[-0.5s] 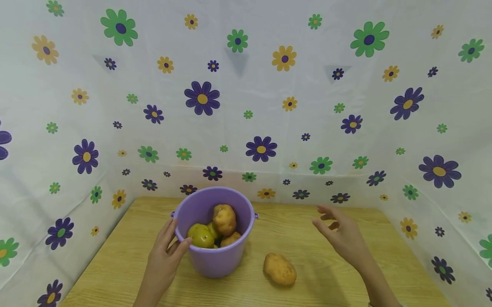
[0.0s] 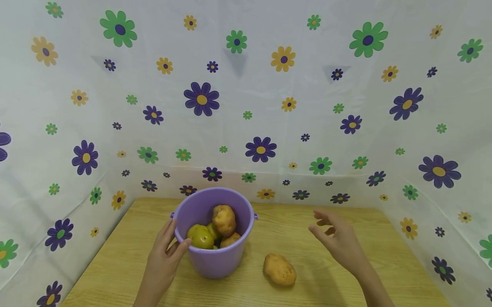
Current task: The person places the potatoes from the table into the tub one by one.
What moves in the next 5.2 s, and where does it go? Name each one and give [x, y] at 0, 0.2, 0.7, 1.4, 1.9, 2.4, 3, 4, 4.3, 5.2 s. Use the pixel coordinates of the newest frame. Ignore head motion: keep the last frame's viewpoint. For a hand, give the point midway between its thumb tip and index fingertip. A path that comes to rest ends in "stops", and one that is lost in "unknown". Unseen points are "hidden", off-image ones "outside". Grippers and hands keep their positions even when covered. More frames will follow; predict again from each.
oval yellow-brown potato: [280, 270] [280, 270] [280, 270] [280, 270] [280, 270] [279, 270] [278, 269] [277, 269] [278, 268] [287, 241]
right hand: [310, 217] [309, 220] [304, 229] [291, 251] [287, 261] [284, 264] [281, 264] [279, 265] [280, 263] [289, 236]

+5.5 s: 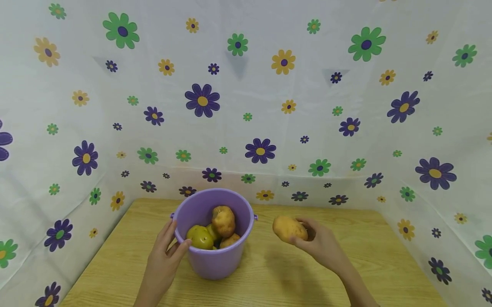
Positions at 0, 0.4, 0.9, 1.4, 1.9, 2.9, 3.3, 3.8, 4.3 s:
oval yellow-brown potato: [290, 229] [293, 213] [294, 207] [291, 207] [274, 207] [235, 215] [227, 218] [225, 221] [222, 244]
right hand: [291, 225] [295, 211] [296, 205] [293, 206] [276, 205] [239, 211] [232, 215] [230, 218] unknown

